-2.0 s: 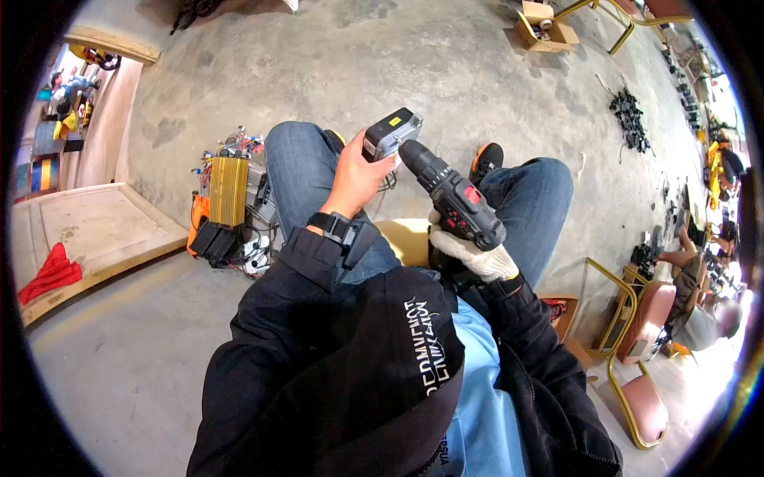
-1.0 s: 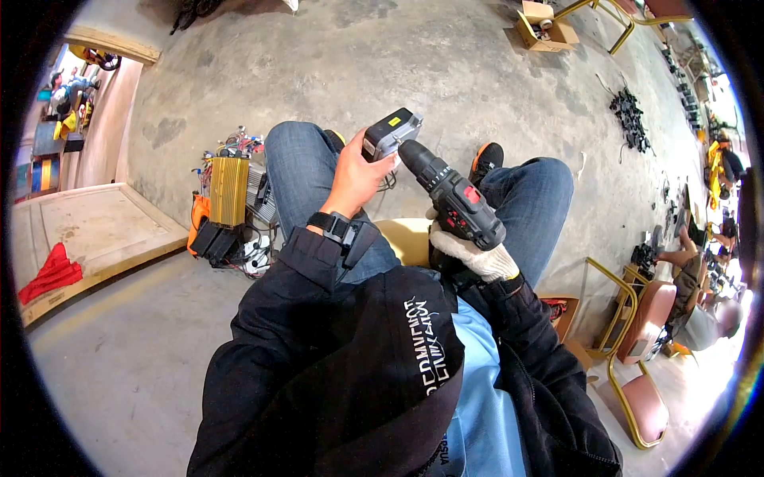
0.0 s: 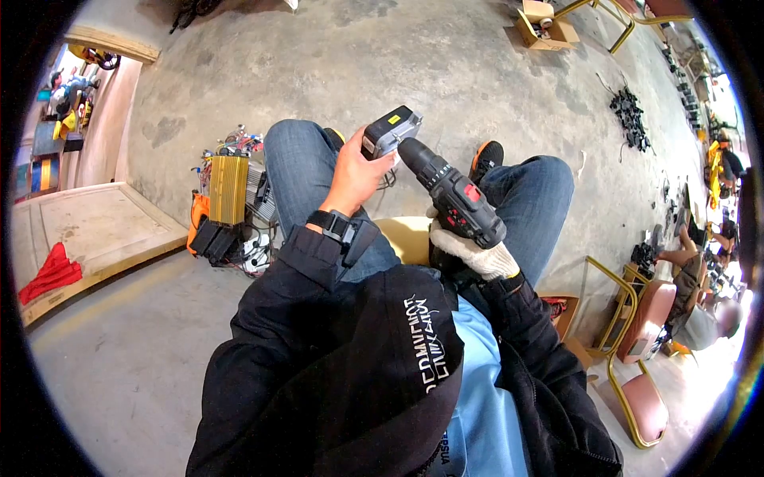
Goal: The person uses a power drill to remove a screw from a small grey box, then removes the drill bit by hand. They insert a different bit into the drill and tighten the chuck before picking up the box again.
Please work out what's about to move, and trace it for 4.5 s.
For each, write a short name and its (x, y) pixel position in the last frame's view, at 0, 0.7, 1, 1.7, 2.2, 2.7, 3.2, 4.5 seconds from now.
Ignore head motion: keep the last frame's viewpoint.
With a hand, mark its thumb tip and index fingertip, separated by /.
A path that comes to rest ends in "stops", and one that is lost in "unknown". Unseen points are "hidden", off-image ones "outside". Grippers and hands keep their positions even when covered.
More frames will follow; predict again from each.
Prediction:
black cordless power drill: (458, 198) (459, 198) (460, 199) (459, 198) (459, 198) (460, 199) (460, 199) (479, 189)
right hand: (433, 235)/(435, 207) (434, 233)/(437, 207) (434, 236)/(437, 207) (433, 234)/(436, 208) (435, 233)/(439, 210) (434, 236)/(436, 205) (433, 235)/(436, 208) (448, 223)/(450, 196)

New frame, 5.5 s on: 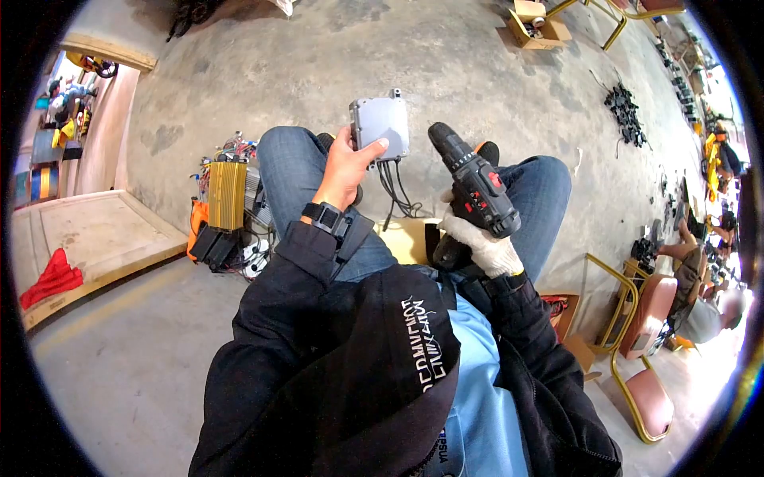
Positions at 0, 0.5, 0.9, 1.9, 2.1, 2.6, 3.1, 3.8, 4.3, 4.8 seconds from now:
small grey and black box: (381, 128) (393, 137) (393, 146) (392, 145) (393, 144) stops
black cordless power drill: (479, 186) (461, 197) stops
left hand: (384, 136)/(368, 123) (397, 152)/(379, 130) (401, 156)/(384, 130) (391, 155)/(387, 125) stops
right hand: (447, 220)/(452, 192) (436, 233)/(440, 198) (439, 230)/(443, 198) (442, 222)/(444, 203) stops

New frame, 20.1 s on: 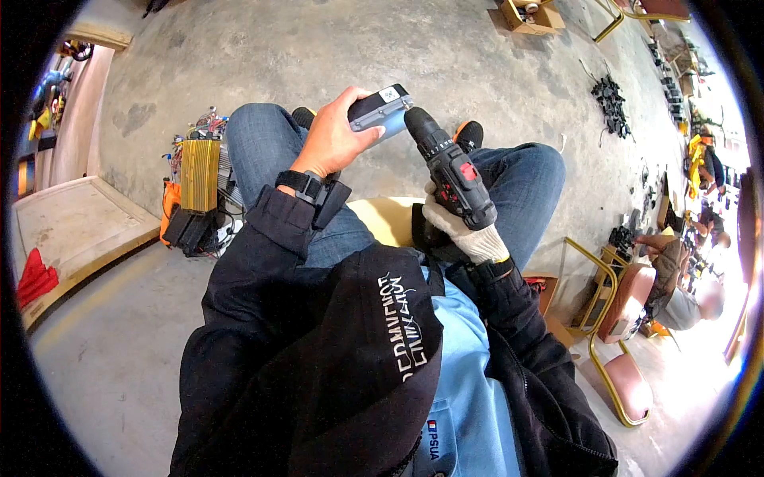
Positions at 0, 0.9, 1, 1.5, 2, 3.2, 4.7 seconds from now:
small grey and black box: (380, 111) (380, 111) (380, 111) (380, 111) (380, 111) (390, 90) (387, 109)
black cordless power drill: (455, 173) (455, 173) (455, 173) (454, 173) (458, 172) (469, 166) (445, 173)

